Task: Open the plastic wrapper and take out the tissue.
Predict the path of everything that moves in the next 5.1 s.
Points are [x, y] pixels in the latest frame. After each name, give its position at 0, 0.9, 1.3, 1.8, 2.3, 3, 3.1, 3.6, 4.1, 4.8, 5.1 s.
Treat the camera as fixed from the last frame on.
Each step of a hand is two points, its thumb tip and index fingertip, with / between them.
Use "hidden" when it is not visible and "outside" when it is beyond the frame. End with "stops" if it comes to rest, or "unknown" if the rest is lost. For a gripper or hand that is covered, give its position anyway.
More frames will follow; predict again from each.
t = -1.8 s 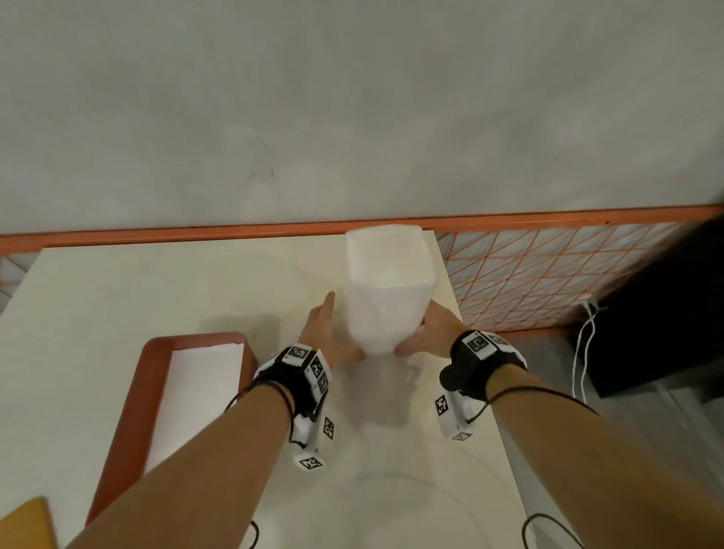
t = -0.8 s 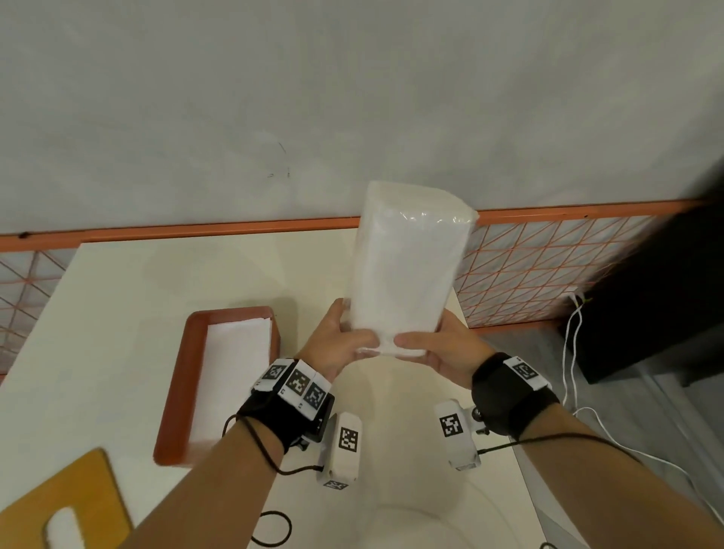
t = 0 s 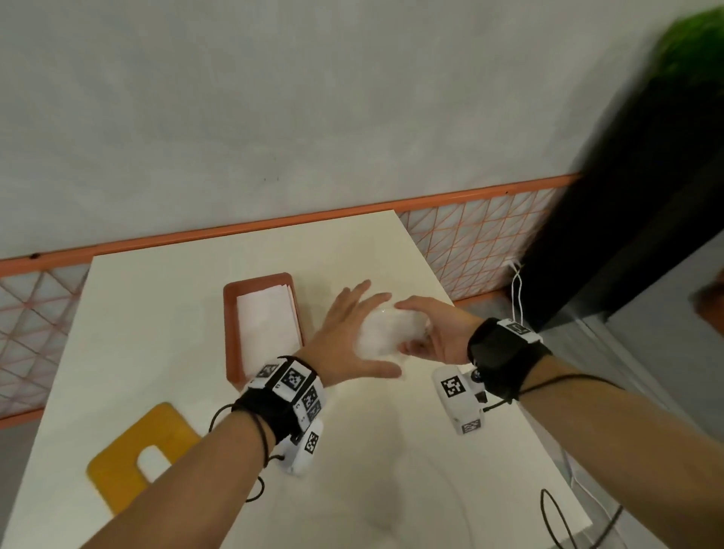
clear plastic tissue pack: [390, 333] [378, 307] [375, 315] [369, 311] [374, 331] [374, 321] [378, 326] [370, 315] [372, 326] [378, 333] [379, 336]
left hand: [402, 371]/[391, 294] [376, 296]/[372, 285] [378, 309]/[367, 296] [389, 313]/[370, 293] [353, 297]/[360, 288] [369, 324]/[358, 294] [378, 315]/[357, 294] [331, 278]/[342, 266] [368, 316]/[348, 288] [365, 338]/[381, 307] [366, 335]/[373, 305]
right hand: [390, 310]/[393, 310] [377, 297]/[383, 267] [410, 268]/[408, 257] [393, 307]/[371, 305] [406, 304]/[401, 309] [394, 305]/[383, 277] [395, 308]/[385, 272] [403, 324]/[391, 279] [399, 326]/[383, 307] [397, 321]/[384, 309] [404, 329]/[390, 314]

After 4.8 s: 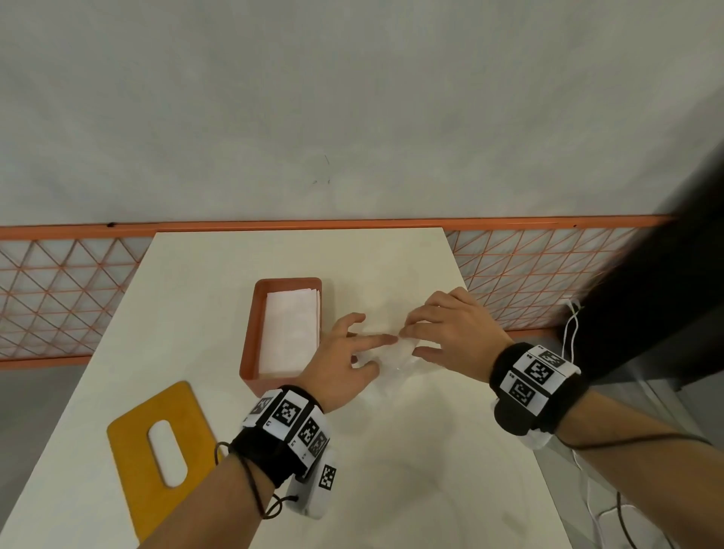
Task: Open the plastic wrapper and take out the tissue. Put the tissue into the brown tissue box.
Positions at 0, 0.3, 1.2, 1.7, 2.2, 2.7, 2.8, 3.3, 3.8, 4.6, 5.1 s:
clear plastic tissue pack: [391, 362] [392, 366] [397, 356] [399, 375] [399, 380] [402, 384] [402, 385] [396, 391] [360, 375] [145, 417] [126, 401]
stack of white tissues: hidden hidden [410, 326] [407, 321] [404, 314] [397, 312] [400, 311] [410, 275] [407, 217] [285, 310] [279, 321]
left hand: [377, 365]/[399, 336] [378, 362]/[392, 332] [412, 369]/[404, 327] [402, 349]/[407, 318] [400, 334]/[404, 312] [400, 369]/[395, 322] [399, 366]/[396, 329] [388, 380]/[382, 331] [352, 384]/[354, 349] [123, 403]/[125, 359] [106, 385]/[108, 347]
right hand: [415, 353]/[403, 337] [421, 364]/[409, 344] [422, 330]/[412, 316] [428, 341]/[416, 311] [421, 346]/[410, 316] [420, 335]/[411, 301] [418, 340]/[407, 305] [423, 294]/[410, 265] [414, 234]/[412, 200] [278, 310]/[309, 267] [268, 320]/[302, 287]

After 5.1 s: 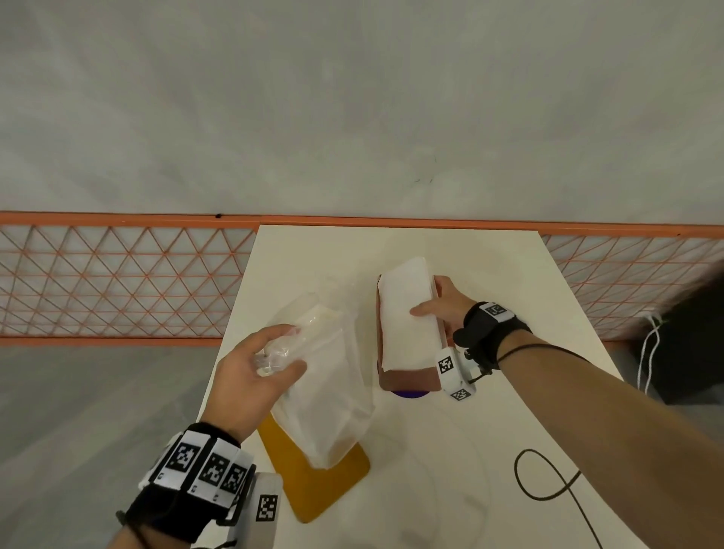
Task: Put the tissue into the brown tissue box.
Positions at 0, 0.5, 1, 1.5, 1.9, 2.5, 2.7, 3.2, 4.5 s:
clear plastic tissue pack: [321, 383] [316, 376] [318, 377] [324, 382] [333, 376] [410, 355] [466, 342] [566, 308] [532, 326]
stack of white tissues: [407, 316] [407, 322] [408, 325] [409, 330] [408, 343] [412, 332] [413, 328] [417, 318] [417, 318]
left hand: [305, 366]/[300, 331] [304, 360]/[300, 324] [308, 365]/[302, 329] [314, 370]/[309, 335] [324, 369]/[322, 336] [409, 345]/[405, 302] [467, 325]/[457, 273] [577, 336]/[532, 301] [515, 314]/[498, 318]
right hand: [406, 314]/[427, 284] [407, 324]/[431, 302] [407, 332]/[415, 303] [401, 324]/[413, 289] [380, 335]/[387, 296] [446, 382]/[421, 320] [485, 358]/[469, 327] [589, 315]/[569, 295] [561, 314]/[561, 323]

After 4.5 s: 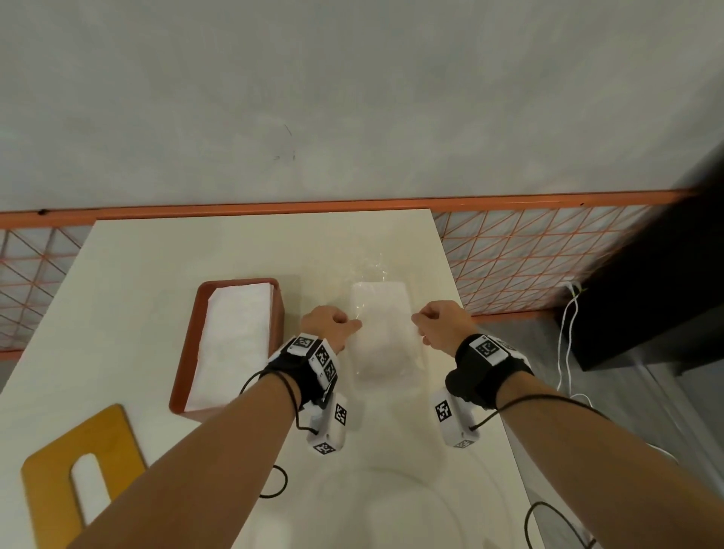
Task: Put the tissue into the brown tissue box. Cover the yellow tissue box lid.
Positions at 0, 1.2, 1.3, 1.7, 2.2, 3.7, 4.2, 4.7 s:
clear plastic tissue pack: [384, 331] [368, 322] stops
yellow slotted tissue box lid: [86, 478] [86, 478] [86, 478] [86, 478] [90, 503] [227, 339] [234, 337] [238, 337]
left hand: [362, 319]/[348, 324] [220, 353]/[238, 348] [162, 377]/[182, 368] [12, 490]/[24, 465] [22, 544]/outside [169, 368]/[177, 343] [183, 361]/[191, 340] [187, 363]/[195, 343]
right hand: [416, 315]/[417, 325] [315, 295]/[304, 297] [263, 311]/[253, 310] [96, 438]/[93, 433] [134, 485]/[157, 466] [260, 349]/[263, 319] [266, 346]/[269, 321] [267, 347]/[273, 319]

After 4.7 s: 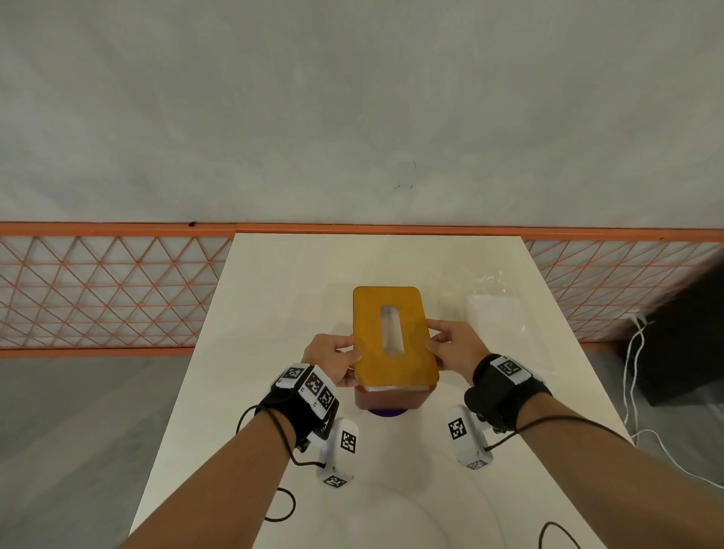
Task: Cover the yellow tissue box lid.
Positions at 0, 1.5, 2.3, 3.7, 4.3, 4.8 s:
left hand: [360, 352]/[356, 337] [376, 379]/[354, 339] [378, 389]/[354, 334] [375, 367]/[358, 306] [372, 375]/[356, 323] [349, 358]/[351, 336]
right hand: [429, 342]/[426, 320] [404, 389]/[413, 338] [414, 379]/[421, 353] [406, 346]/[410, 301] [411, 350]/[417, 311] [418, 355]/[417, 328]

